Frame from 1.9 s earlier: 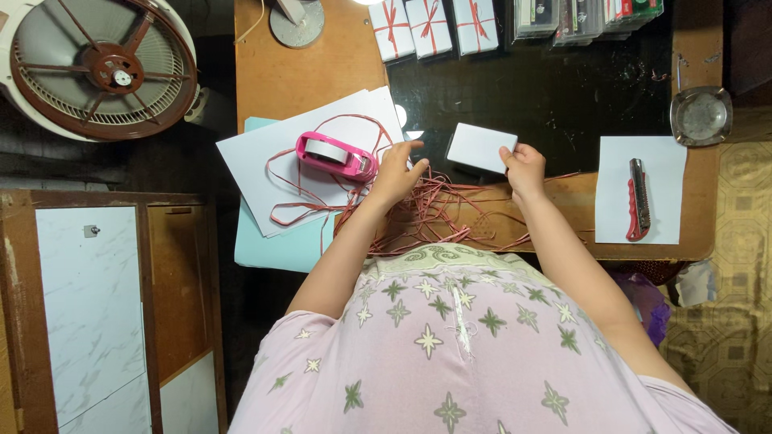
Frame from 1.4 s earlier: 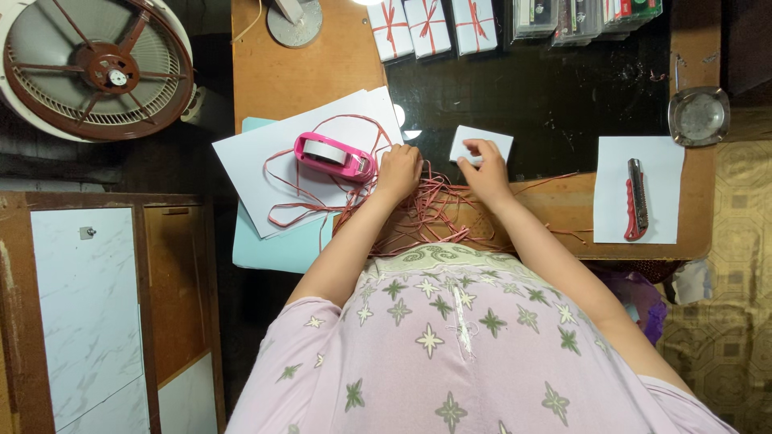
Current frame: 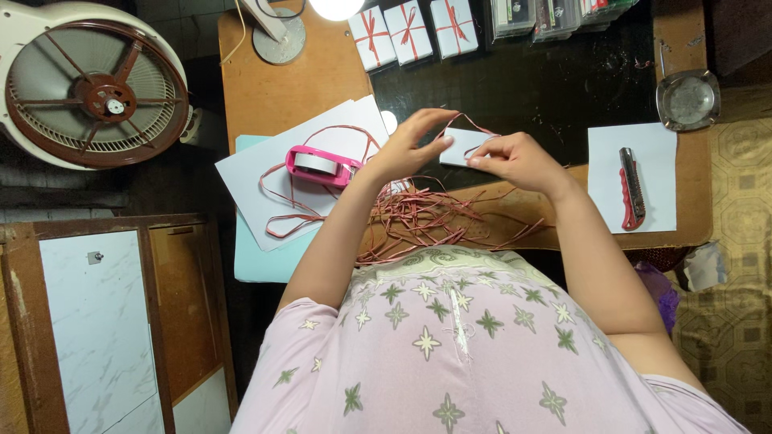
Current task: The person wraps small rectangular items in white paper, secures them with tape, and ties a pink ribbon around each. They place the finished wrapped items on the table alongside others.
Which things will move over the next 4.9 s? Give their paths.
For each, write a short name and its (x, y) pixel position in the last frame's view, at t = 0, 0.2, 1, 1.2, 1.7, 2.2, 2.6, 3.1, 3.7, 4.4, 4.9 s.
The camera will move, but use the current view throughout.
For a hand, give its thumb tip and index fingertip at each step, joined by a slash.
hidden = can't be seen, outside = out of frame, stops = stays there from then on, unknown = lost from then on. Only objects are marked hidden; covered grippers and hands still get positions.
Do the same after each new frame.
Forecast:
length of pink ribbon: (468, 121) (465, 141) (466, 146) (465, 143) (468, 147) (488, 156) (490, 145) (468, 114) (510, 152) (505, 159) (461, 131)
left hand: (449, 142)/(453, 115) (472, 152)/(470, 165) (432, 138)/(423, 141) (433, 135)/(427, 139) (435, 148)/(436, 153) (431, 140)/(434, 148) (433, 129)/(436, 139) (447, 116)/(456, 120) (465, 116)/(476, 104) (458, 119)/(461, 111) (430, 116)/(435, 112)
right hand: (478, 162)/(472, 162) (481, 157)/(476, 159) (498, 146)/(502, 150) (497, 149)/(503, 152) (503, 149)/(506, 150) (494, 148)/(492, 149) (507, 125)/(495, 128) (489, 126)/(475, 127) (517, 146)/(516, 137) (519, 144)/(517, 136) (461, 145)/(460, 140)

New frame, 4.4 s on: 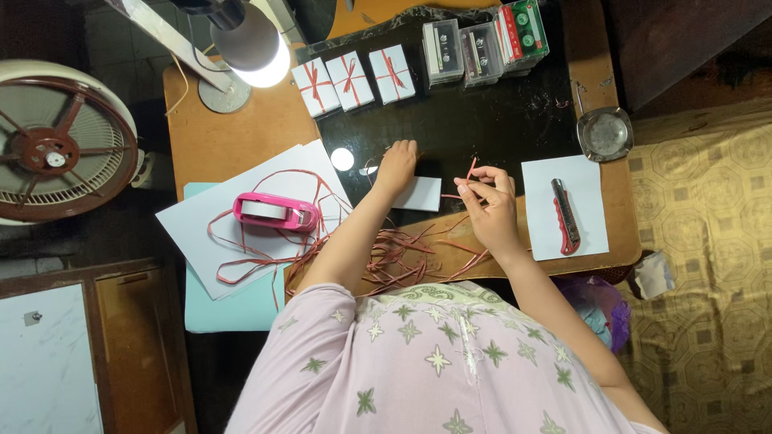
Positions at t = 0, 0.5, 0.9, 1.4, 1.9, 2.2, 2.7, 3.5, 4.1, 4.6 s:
length of pink ribbon: (454, 197) (404, 181) (395, 187) (395, 193) (401, 195) (400, 195) (391, 192) (402, 170) (405, 173) (420, 183)
left hand: (409, 158)/(411, 151) (375, 168)/(379, 164) (391, 189)/(386, 176) (386, 183)/(383, 176) (401, 200)/(396, 190) (398, 197)/(395, 192) (384, 188)/(378, 172) (398, 178)/(394, 168) (378, 158)/(384, 160) (385, 153)/(380, 159)
right hand: (460, 188)/(457, 180) (404, 195)/(403, 190) (399, 200)/(403, 198) (405, 207)/(400, 202) (401, 202)/(401, 201) (400, 205)/(397, 200) (412, 222)/(410, 171) (414, 177)/(400, 165) (425, 165)/(416, 166) (450, 169)/(446, 169)

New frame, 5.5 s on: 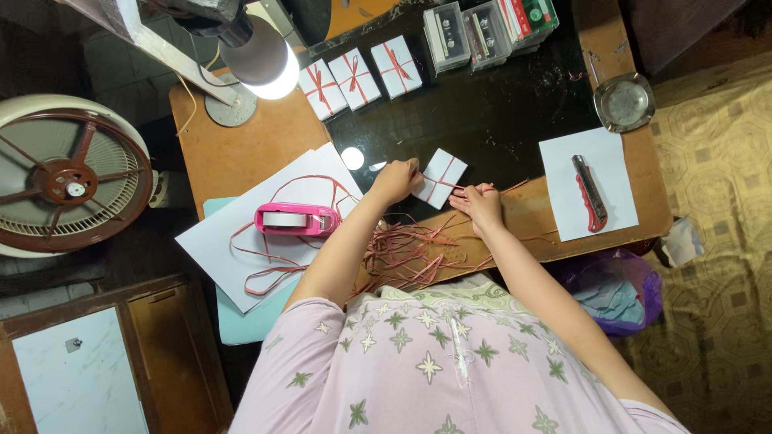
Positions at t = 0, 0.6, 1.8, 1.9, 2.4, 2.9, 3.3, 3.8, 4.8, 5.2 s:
small box wrapped in white paper: (439, 178) (436, 190) (433, 207) (433, 207) (433, 207) (433, 207) (433, 207) (434, 204) (432, 213) (434, 212)
length of pink ribbon: (439, 182) (437, 186) (433, 200) (432, 202) (431, 202) (426, 193) (434, 195) (435, 194) (432, 203) (435, 208)
left hand: (420, 176)/(411, 174) (410, 183)/(417, 186) (406, 198)/(406, 204) (396, 191)/(399, 201) (420, 197)/(428, 195) (411, 194)/(412, 182) (415, 197)/(415, 183) (440, 205)/(436, 186) (435, 195)/(434, 194) (431, 210)/(435, 204)
right hand: (467, 187)/(469, 195) (458, 188)/(461, 192) (451, 189)/(449, 187) (454, 188)/(451, 185) (443, 195)/(437, 193) (462, 194)/(459, 175) (458, 195)/(461, 191) (450, 191)/(447, 185) (444, 217)/(448, 213) (451, 214)/(444, 212)

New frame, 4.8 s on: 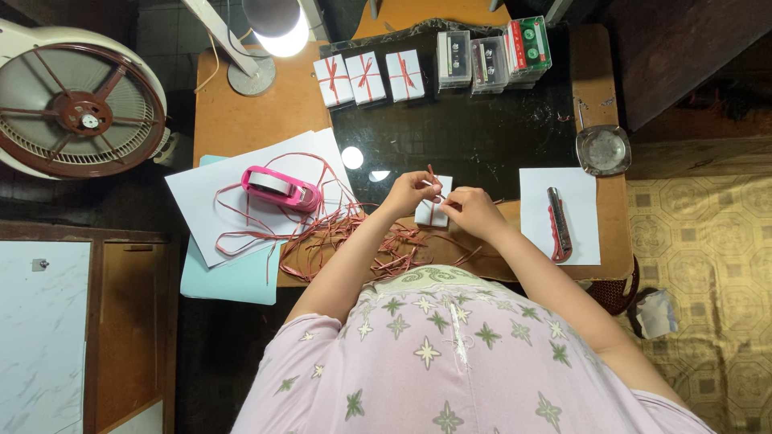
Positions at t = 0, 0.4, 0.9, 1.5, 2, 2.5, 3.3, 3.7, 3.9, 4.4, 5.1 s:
left hand: (438, 188)/(438, 187) (432, 201)/(436, 196) (435, 210)/(438, 206) (431, 206)/(439, 202) (413, 207)/(417, 201) (420, 200)/(413, 195) (416, 194)/(411, 194) (432, 186)/(436, 192) (429, 183)/(432, 189) (428, 191)/(425, 186) (417, 186)/(412, 190)
right hand: (444, 207)/(447, 206) (451, 208)/(444, 205) (446, 194)/(438, 189) (450, 193)/(453, 193) (469, 198)/(476, 200) (464, 191)/(457, 189) (448, 191)/(460, 194) (437, 202)/(441, 205) (439, 208)/(435, 203) (431, 203)/(430, 196) (431, 204)/(435, 202)

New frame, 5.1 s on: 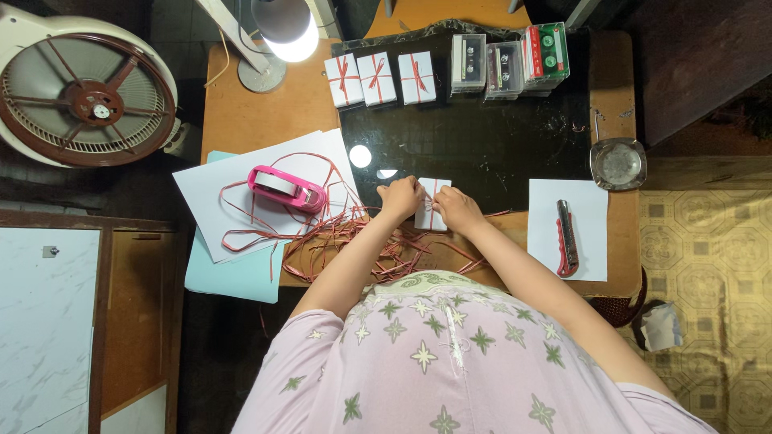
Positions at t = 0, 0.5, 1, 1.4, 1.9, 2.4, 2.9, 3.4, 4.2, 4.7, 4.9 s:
left hand: (421, 187)/(415, 191) (433, 203)/(426, 197) (434, 206)/(431, 204) (434, 205)/(431, 201) (434, 204)/(426, 205) (435, 204)/(433, 202) (432, 194)/(429, 193) (434, 193)/(433, 186) (433, 191)/(431, 186) (431, 186)/(432, 178) (437, 195)/(436, 181)
right hand: (434, 206)/(438, 203) (436, 198)/(436, 200) (440, 205)/(440, 202) (441, 203)/(443, 203) (439, 201)/(439, 204) (440, 199)/(441, 203) (440, 192)/(441, 196) (441, 188)/(439, 191) (438, 196)/(441, 188) (448, 183)/(448, 187) (448, 180)/(447, 186)

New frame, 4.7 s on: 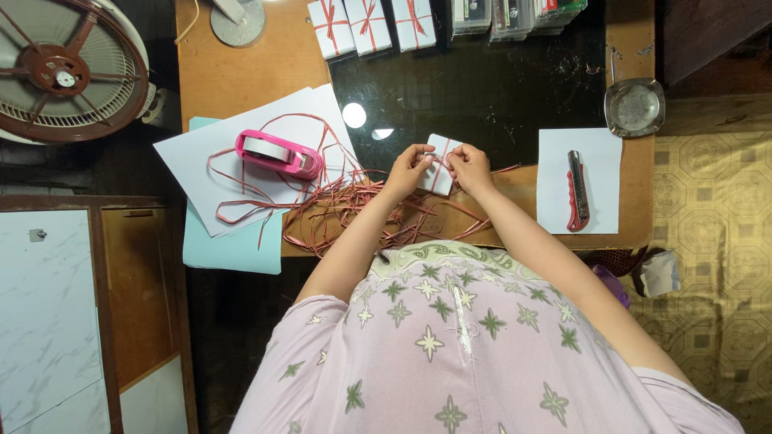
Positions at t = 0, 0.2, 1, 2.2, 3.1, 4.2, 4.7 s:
left hand: (432, 159)/(433, 150) (439, 169)/(437, 154) (430, 165)/(428, 149) (417, 154)/(416, 158) (425, 162)/(425, 163) (432, 160)/(434, 164) (430, 157)/(425, 163)
right hand: (450, 156)/(449, 160) (450, 152)/(448, 158) (473, 159)/(472, 156) (469, 153)/(468, 152) (456, 166)/(461, 168) (445, 181)/(441, 169) (439, 179)/(439, 173)

